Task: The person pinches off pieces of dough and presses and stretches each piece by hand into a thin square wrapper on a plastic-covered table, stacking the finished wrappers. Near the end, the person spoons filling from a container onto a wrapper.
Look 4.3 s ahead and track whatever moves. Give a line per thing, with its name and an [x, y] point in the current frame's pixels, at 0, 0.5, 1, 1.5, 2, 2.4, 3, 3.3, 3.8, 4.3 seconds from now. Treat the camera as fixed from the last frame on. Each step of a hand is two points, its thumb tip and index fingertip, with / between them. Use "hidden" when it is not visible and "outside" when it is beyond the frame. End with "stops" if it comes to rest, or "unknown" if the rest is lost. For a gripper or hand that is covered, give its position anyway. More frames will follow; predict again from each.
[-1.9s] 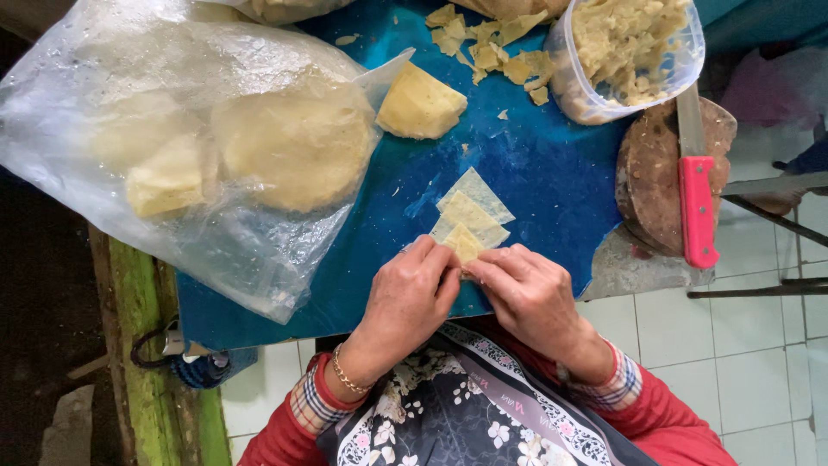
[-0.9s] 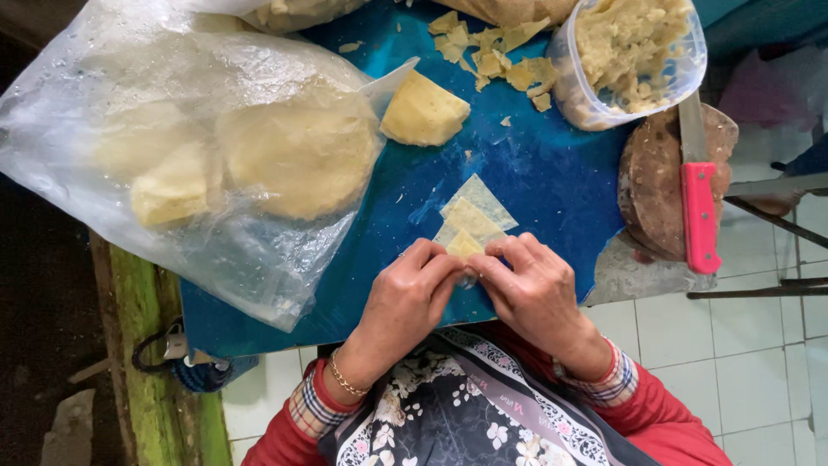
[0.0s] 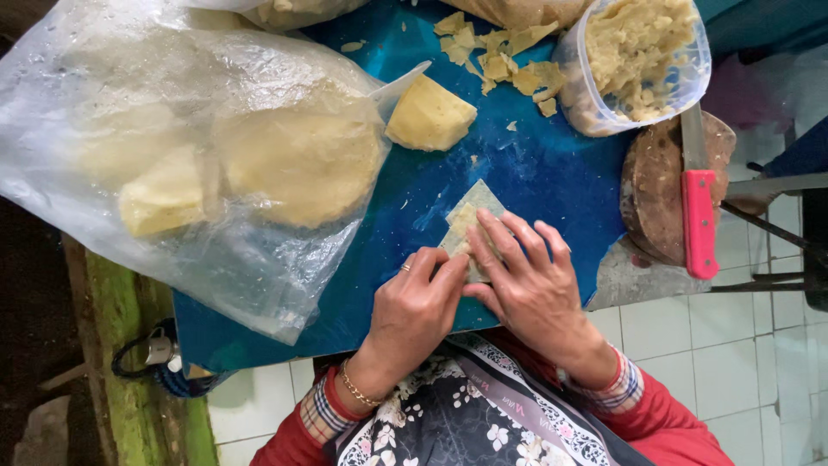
small rolled pastry wrapper: [475, 269] [486, 147] hidden hidden hidden hidden hidden hidden hidden hidden
small cream plastic spoon: hidden hidden hidden outside [496, 278] [505, 304] [501, 274] outside outside hidden
left hand: [460, 273]/[465, 257] [443, 280]/[438, 280] [442, 286]/[430, 290] [453, 291]/[446, 288] [452, 305]/[459, 289] [474, 317]/[480, 303] [448, 307]/[452, 291] [435, 303]/[425, 293] [439, 302]/[427, 295] [452, 306]/[444, 303]
right hand: [467, 283]/[474, 230] [491, 162]/[488, 129] outside outside [534, 265]/[526, 255] [541, 316]/[525, 298] [548, 258]/[539, 250] outside [575, 114]/[578, 122] [499, 303]/[508, 297]

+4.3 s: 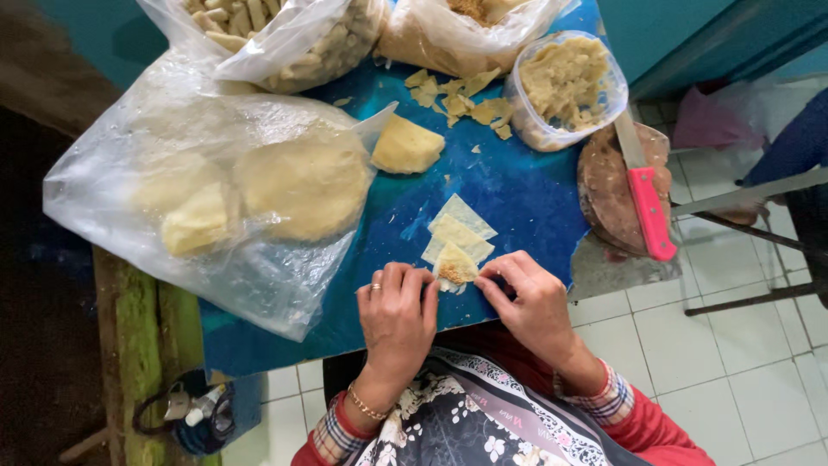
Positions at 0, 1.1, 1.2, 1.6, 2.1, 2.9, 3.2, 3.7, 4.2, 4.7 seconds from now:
left hand: [437, 283]/[430, 279] [446, 275]/[437, 269] [450, 275]/[440, 266] [446, 280]/[445, 265] [440, 288]/[444, 271] [446, 298]/[450, 290] [446, 290]/[445, 281] [442, 282]/[445, 267] [441, 280]/[438, 273] [446, 283]/[447, 274]
right hand: [480, 280]/[487, 274] [461, 287]/[463, 267] [459, 290]/[464, 266] [457, 286]/[455, 264] [458, 282]/[453, 266] [461, 291]/[459, 285] [458, 284]/[460, 275] [465, 287]/[458, 276] [462, 281]/[461, 271] [467, 279]/[455, 267]

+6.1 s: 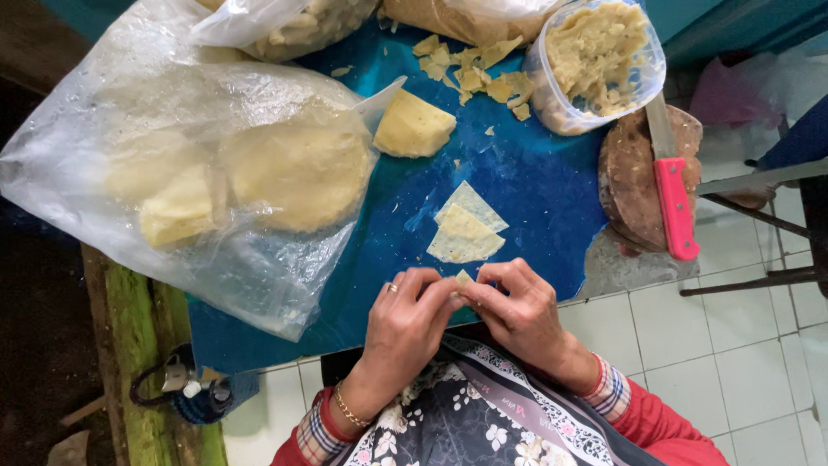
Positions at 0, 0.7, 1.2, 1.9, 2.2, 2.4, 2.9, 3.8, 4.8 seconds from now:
thin yellow pastry wrapper: [462, 283] [464, 276] [461, 269] [464, 298] [459, 305] [448, 299] [441, 270] hidden hidden
left hand: [456, 300]/[450, 288] [453, 287]/[453, 276] [453, 274]/[454, 260] [456, 297]/[447, 298] [457, 300]/[449, 300] [457, 306]/[445, 292] [446, 309]/[429, 283] [435, 301]/[431, 274] [451, 282]/[447, 255]
right hand: [471, 297]/[465, 285] [469, 282]/[473, 270] [475, 276]/[468, 262] [466, 310]/[469, 288] [462, 310]/[459, 294] [462, 299]/[456, 287] [454, 271]/[448, 256] [409, 124]/[390, 104] [506, 208]/[479, 185]

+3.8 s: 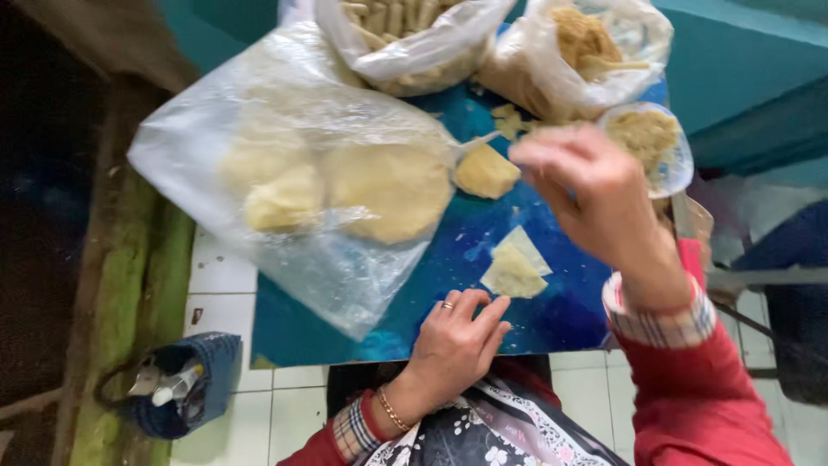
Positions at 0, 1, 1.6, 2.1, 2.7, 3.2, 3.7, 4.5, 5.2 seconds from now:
small cream plastic spoon: [608, 66] [608, 66] [608, 66] [618, 57] [542, 269] [544, 278] [539, 276] [635, 60] [603, 77]
left hand: [503, 329]/[504, 303] [513, 315]/[514, 290] [509, 316]/[507, 294] [508, 316]/[506, 299] [503, 318]/[506, 296] [523, 318]/[540, 287] [532, 311]/[540, 283] [511, 309]/[506, 273] [496, 294]/[488, 280]
right hand: [533, 174]/[525, 156] [568, 259]/[550, 235] [630, 95]/[640, 74] [640, 49]/[640, 55] [575, 269]/[568, 264] [572, 283]/[572, 276] [571, 279]/[574, 273] [672, 74]/[673, 71] [550, 280]/[560, 278]

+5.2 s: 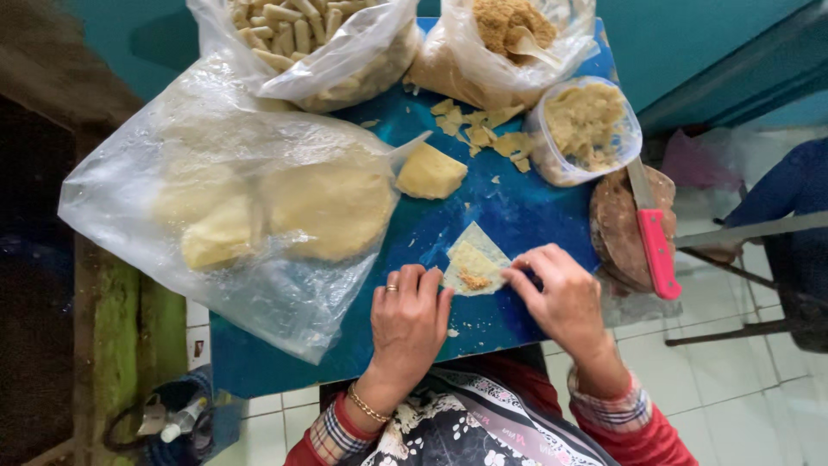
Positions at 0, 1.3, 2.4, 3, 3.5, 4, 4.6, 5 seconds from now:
thin yellow pastry wrapper: [474, 269] [465, 266] [465, 263] [466, 263] [464, 265] [465, 270] [467, 276] [465, 308]
translucent triangular pastry wrapper: [480, 245] [480, 245] [480, 245] [480, 245] [480, 245] [476, 255] [477, 261] [474, 261]
left hand: [449, 292]/[439, 279] [467, 297]/[476, 280] [470, 270]/[469, 267] [469, 265]/[464, 267] [473, 277]/[470, 276] [479, 292]/[472, 289] [476, 293]/[463, 291] [478, 329]/[470, 326]
right hand: [503, 270]/[514, 267] [487, 295]/[490, 274] [483, 279]/[485, 267] [488, 273]/[489, 263] [490, 283]/[494, 271] [488, 293]/[491, 282] [502, 278]/[506, 269] [507, 274]/[507, 262]

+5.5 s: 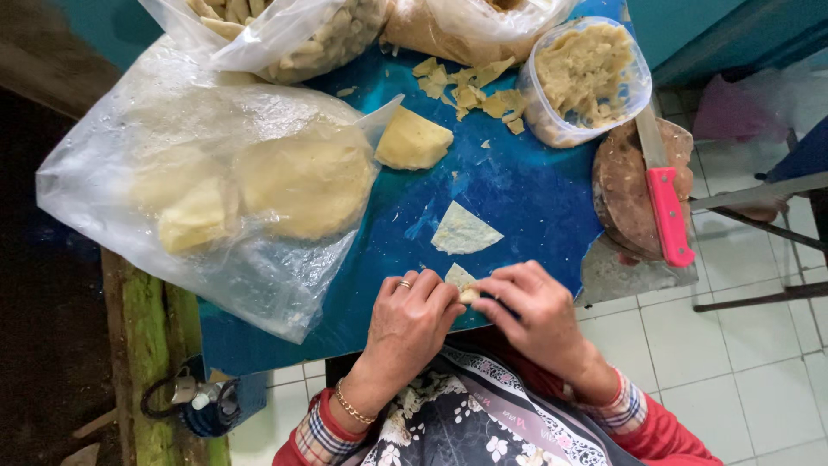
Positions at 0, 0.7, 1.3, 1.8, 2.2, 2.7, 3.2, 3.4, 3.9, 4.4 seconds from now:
thin yellow pastry wrapper: [463, 286] [464, 285] [459, 285] [457, 279] [456, 275] [444, 278] [428, 249] [398, 207] hidden hidden
left hand: [461, 307]/[450, 302] [465, 300]/[461, 295] [457, 304]/[453, 285] [454, 296]/[450, 272] [444, 280]/[448, 269] [440, 278]/[432, 279] [417, 274]/[411, 287] [416, 280]/[411, 290] [434, 286]/[421, 253] [442, 274]/[429, 247]
right hand: [479, 300]/[482, 284] [476, 298]/[481, 289] [469, 297]/[474, 288] [467, 289]/[469, 279] [462, 288]/[460, 269] [450, 291]/[448, 266] [434, 256]/[421, 229] [413, 205]/[393, 181] outside [551, 113]/[567, 91]

